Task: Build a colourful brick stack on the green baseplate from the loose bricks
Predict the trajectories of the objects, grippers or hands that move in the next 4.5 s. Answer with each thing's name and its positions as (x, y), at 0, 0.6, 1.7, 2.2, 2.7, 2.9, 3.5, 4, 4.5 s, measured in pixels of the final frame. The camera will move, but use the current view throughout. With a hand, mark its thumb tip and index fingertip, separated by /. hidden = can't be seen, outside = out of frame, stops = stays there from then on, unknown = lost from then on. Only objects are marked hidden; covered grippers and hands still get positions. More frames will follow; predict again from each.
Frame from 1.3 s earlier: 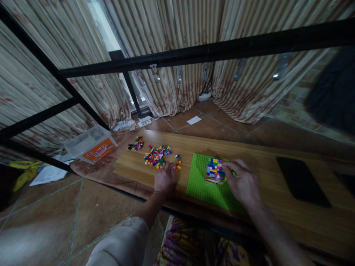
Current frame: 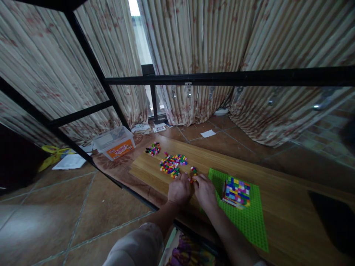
small yellow brick: (194, 180) (221, 195) (249, 187) (248, 186) (247, 184) (246, 185) hidden hidden hidden
right hand: (196, 181)/(191, 181) (226, 200)/(217, 189) (253, 189)/(247, 186) (251, 189)/(249, 187) (248, 186)/(249, 186) (247, 185)/(248, 186) (254, 187)/(254, 188) (202, 182)/(197, 178) (194, 173)/(192, 173)

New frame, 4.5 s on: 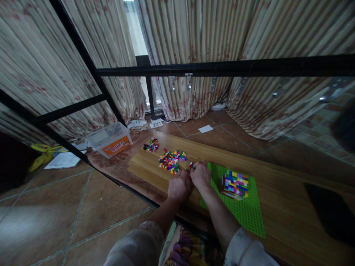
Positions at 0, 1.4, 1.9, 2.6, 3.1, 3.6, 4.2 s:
small green brick: (192, 167) (253, 189) (248, 184) (246, 183) (246, 183) (245, 182) hidden
right hand: (194, 169)/(192, 169) (255, 191)/(254, 188) (249, 184)/(248, 183) (246, 182)/(246, 182) (247, 182)/(247, 182) (246, 181)/(247, 181) (267, 187)/(264, 185)

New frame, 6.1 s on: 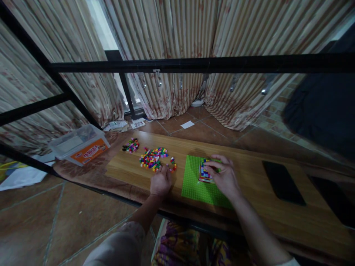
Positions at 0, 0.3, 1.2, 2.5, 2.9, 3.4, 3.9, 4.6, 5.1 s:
small orange brick: (172, 168) (172, 168) (172, 168) (172, 168) (172, 168) (171, 171) (180, 175) (210, 166) (204, 167)
right hand: (206, 166)/(204, 165) (204, 166)/(203, 165) (203, 165)/(202, 165) (206, 162)/(205, 159) (175, 175)/(172, 175) (173, 173)/(170, 175) (182, 177)/(178, 173) (212, 167)/(208, 165) (206, 167)/(203, 167)

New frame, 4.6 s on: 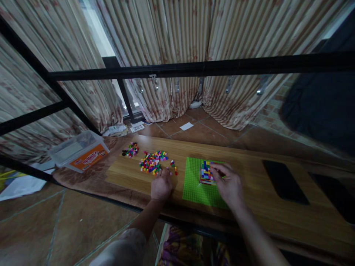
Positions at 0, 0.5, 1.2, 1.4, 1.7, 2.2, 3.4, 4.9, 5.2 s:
right hand: (213, 169)/(209, 167) (206, 168)/(203, 169) (206, 169)/(205, 170) (206, 168)/(204, 171) (206, 168)/(204, 172) (210, 168)/(207, 168) (170, 172)/(169, 175) (209, 168)/(207, 168) (208, 169)/(206, 169)

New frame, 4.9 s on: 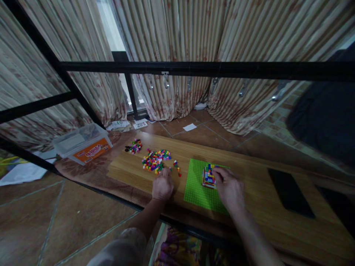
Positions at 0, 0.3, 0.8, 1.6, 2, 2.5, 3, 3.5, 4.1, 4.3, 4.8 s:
small red brick: (180, 174) (180, 174) (180, 174) (180, 174) (180, 174) (180, 174) (180, 174) (178, 174) (191, 182) (215, 177) (215, 172)
right hand: (214, 172)/(211, 171) (213, 172)/(210, 173) (215, 172)/(213, 172) (218, 178)/(212, 171) (218, 179)/(211, 172) (218, 179)/(210, 172) (215, 179)/(210, 173) (180, 176)/(178, 175) (193, 183)/(189, 183) (216, 180)/(214, 178) (217, 173)/(215, 172)

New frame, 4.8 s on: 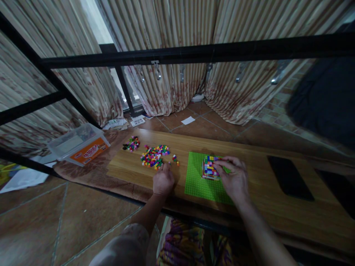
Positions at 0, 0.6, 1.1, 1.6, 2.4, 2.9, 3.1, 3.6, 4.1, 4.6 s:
small pink brick: hidden hidden hidden hidden (177, 164) (179, 171) (188, 175) (219, 163) (216, 163) (215, 163)
right hand: (216, 165)/(214, 163) (215, 162)/(215, 162) (214, 162)/(214, 163) (209, 180)/(205, 177) (179, 166)/(176, 163) (181, 171)/(178, 172) (190, 176)/(187, 177) (221, 164)/(217, 164) (218, 166)/(214, 164) (218, 167)/(214, 163)

